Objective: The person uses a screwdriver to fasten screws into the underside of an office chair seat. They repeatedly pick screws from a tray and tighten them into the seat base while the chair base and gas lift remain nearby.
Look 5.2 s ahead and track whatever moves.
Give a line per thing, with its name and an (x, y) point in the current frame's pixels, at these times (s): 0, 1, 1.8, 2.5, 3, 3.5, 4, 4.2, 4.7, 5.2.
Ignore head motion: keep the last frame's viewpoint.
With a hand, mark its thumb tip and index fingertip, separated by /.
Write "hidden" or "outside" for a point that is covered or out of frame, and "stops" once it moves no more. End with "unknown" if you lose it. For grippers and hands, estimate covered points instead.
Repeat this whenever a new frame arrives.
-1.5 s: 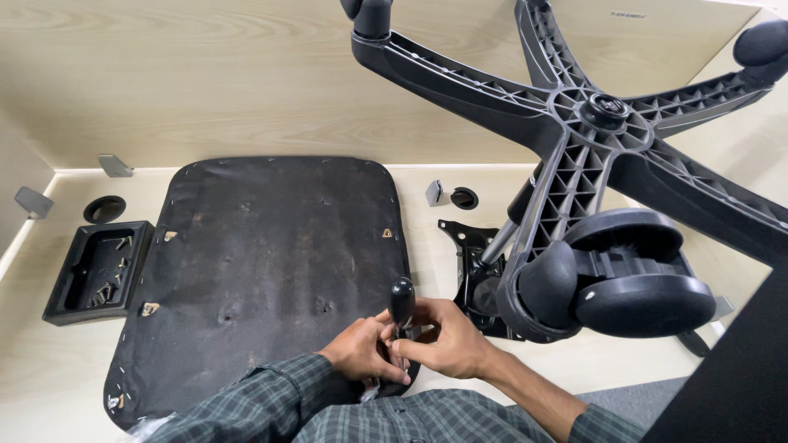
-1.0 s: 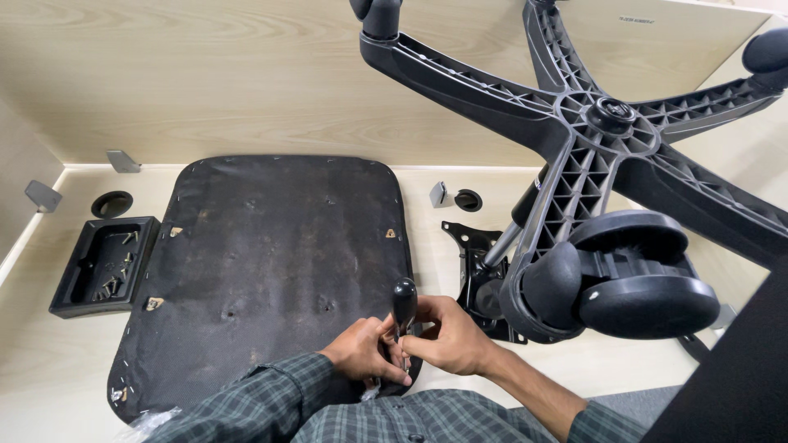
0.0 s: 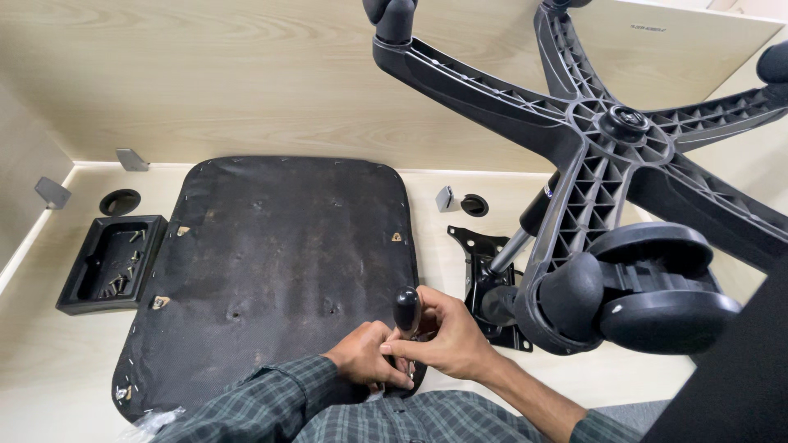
black-handled screwdriver: (408, 326) (411, 329) (408, 320) (421, 313) (395, 325) (400, 322) (405, 315) (405, 314) (413, 316) (403, 304)
right hand: (388, 348)/(402, 327) (392, 353)/(397, 332) (395, 339)/(396, 320) (403, 326)/(404, 310) (389, 346)/(398, 327) (404, 343)/(391, 326) (408, 339)/(394, 319) (404, 336)/(392, 318) (395, 337)/(401, 316) (395, 326)/(390, 309)

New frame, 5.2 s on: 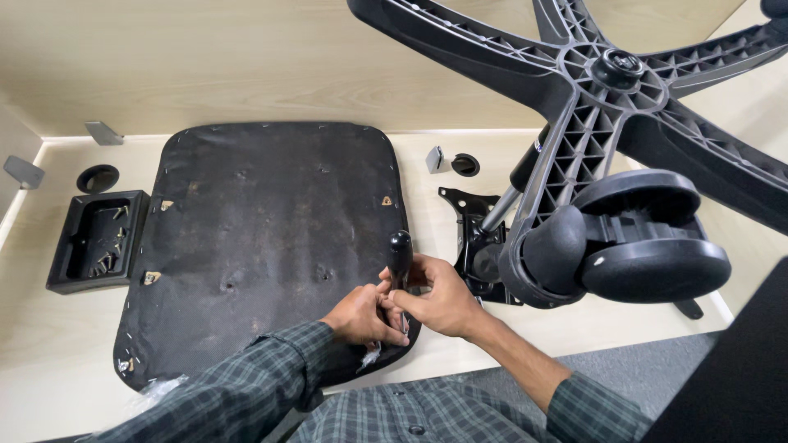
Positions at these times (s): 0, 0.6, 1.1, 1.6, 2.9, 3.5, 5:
black-handled screwdriver: (400, 273) (385, 265) (390, 283) (378, 282) (397, 268) (414, 262) (423, 298)
left hand: (407, 344)/(397, 333) (402, 340)/(388, 328) (400, 340)/(399, 310) (406, 345)/(401, 332) (405, 345)/(403, 336) (405, 344)/(402, 335) (406, 345)/(393, 336)
right hand: (393, 295)/(387, 279) (374, 281)/(374, 270) (376, 302)/(387, 285) (377, 306)/(379, 292) (386, 280)/(385, 270) (385, 261)/(401, 288) (413, 334)/(417, 325)

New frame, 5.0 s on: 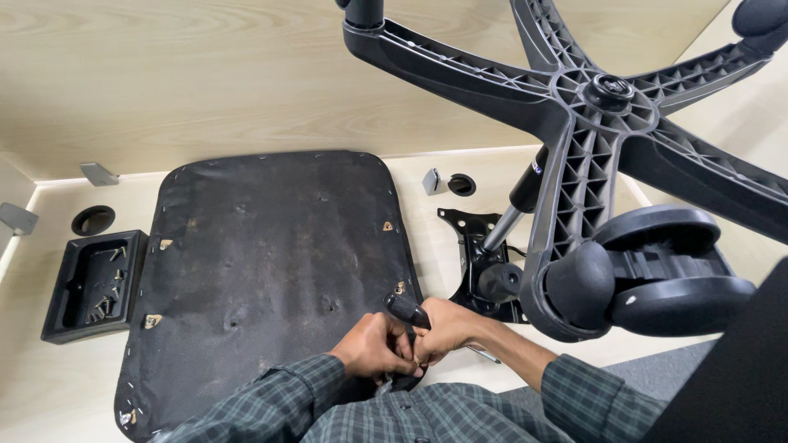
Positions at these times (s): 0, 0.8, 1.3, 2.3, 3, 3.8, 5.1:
black-handled screwdriver: (428, 322) (425, 323) (427, 323) (445, 289) (423, 302) (425, 308) (412, 310)
left hand: (415, 372)/(401, 363) (415, 371)/(404, 361) (411, 374)/(407, 358) (413, 370)/(413, 354) (414, 373)/(412, 364) (417, 370)/(418, 361) (416, 370)/(412, 359)
right hand: (420, 359)/(424, 350) (422, 363)/(427, 347) (421, 361)/(435, 342) (417, 284)/(429, 307) (393, 298)/(421, 320) (394, 303)/(417, 326) (404, 325)/(403, 319)

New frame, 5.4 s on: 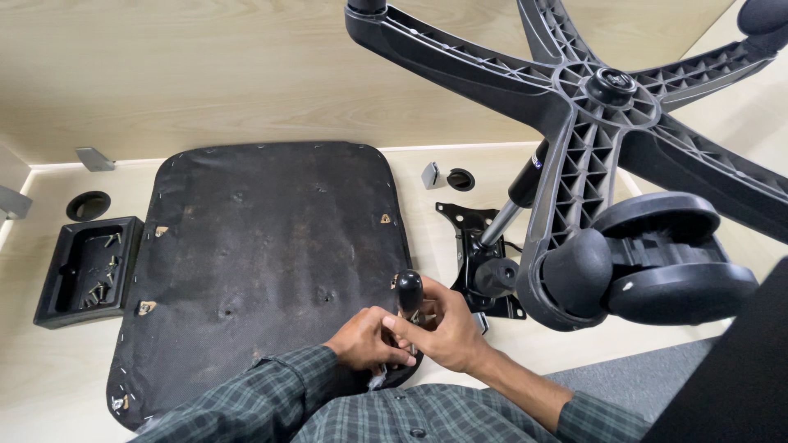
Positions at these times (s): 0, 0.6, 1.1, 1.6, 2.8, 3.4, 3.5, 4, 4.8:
right hand: (391, 323)/(397, 308) (404, 314)/(397, 306) (398, 332)/(395, 318) (396, 338)/(395, 320) (394, 343)/(389, 330) (393, 337)/(395, 324) (389, 338)/(400, 327) (386, 337)/(396, 320) (405, 316)/(397, 307)

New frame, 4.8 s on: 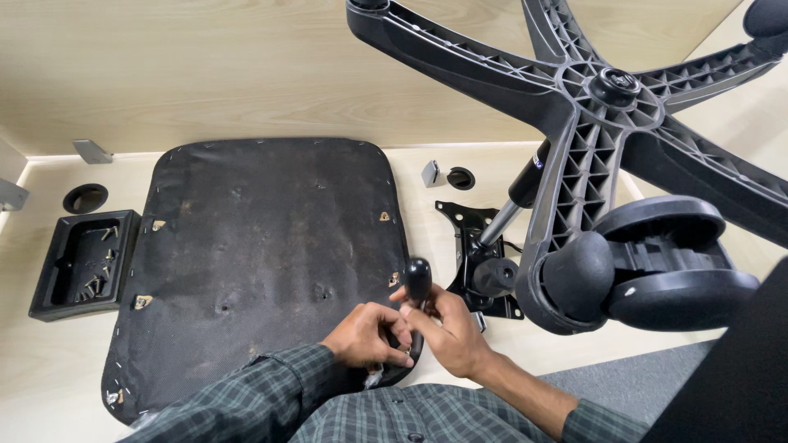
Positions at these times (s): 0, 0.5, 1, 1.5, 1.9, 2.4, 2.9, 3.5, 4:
black-handled screwdriver: (417, 297) (418, 308) stops
left hand: (409, 364)/(402, 348) (405, 358)/(395, 349) (405, 360)/(407, 333) stops
right hand: (406, 311)/(398, 302) (403, 339)/(417, 323) stops

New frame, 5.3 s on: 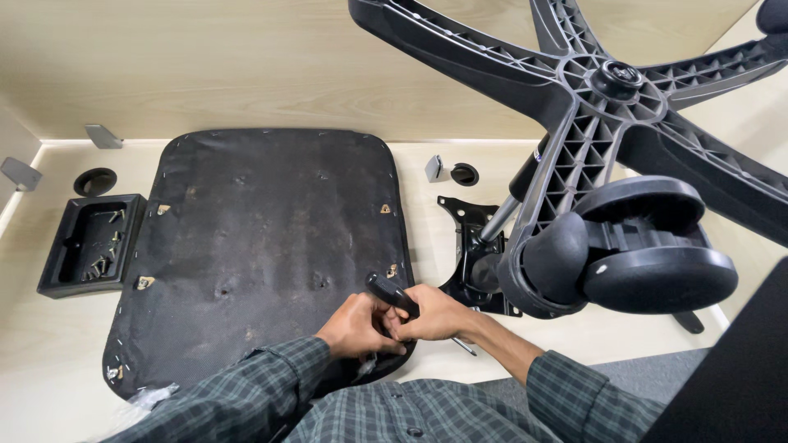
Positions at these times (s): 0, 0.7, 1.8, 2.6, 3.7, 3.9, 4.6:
black-handled screwdriver: (411, 308) (421, 309) (407, 310) (286, 274) (202, 258) stops
small metal screw: hidden hidden hidden (268, 278) (143, 253) (124, 249) hidden
left hand: (399, 351)/(402, 321) (401, 352)/(394, 338) (391, 344)/(391, 331) (265, 281)/(272, 280) (117, 259)/(118, 248) (116, 256)/(117, 241) (98, 232)/(99, 225)
right hand: (399, 335)/(411, 322) (412, 342)/(422, 333) (407, 333)/(405, 330) (276, 290)/(285, 289) (178, 266)/(191, 263) stops

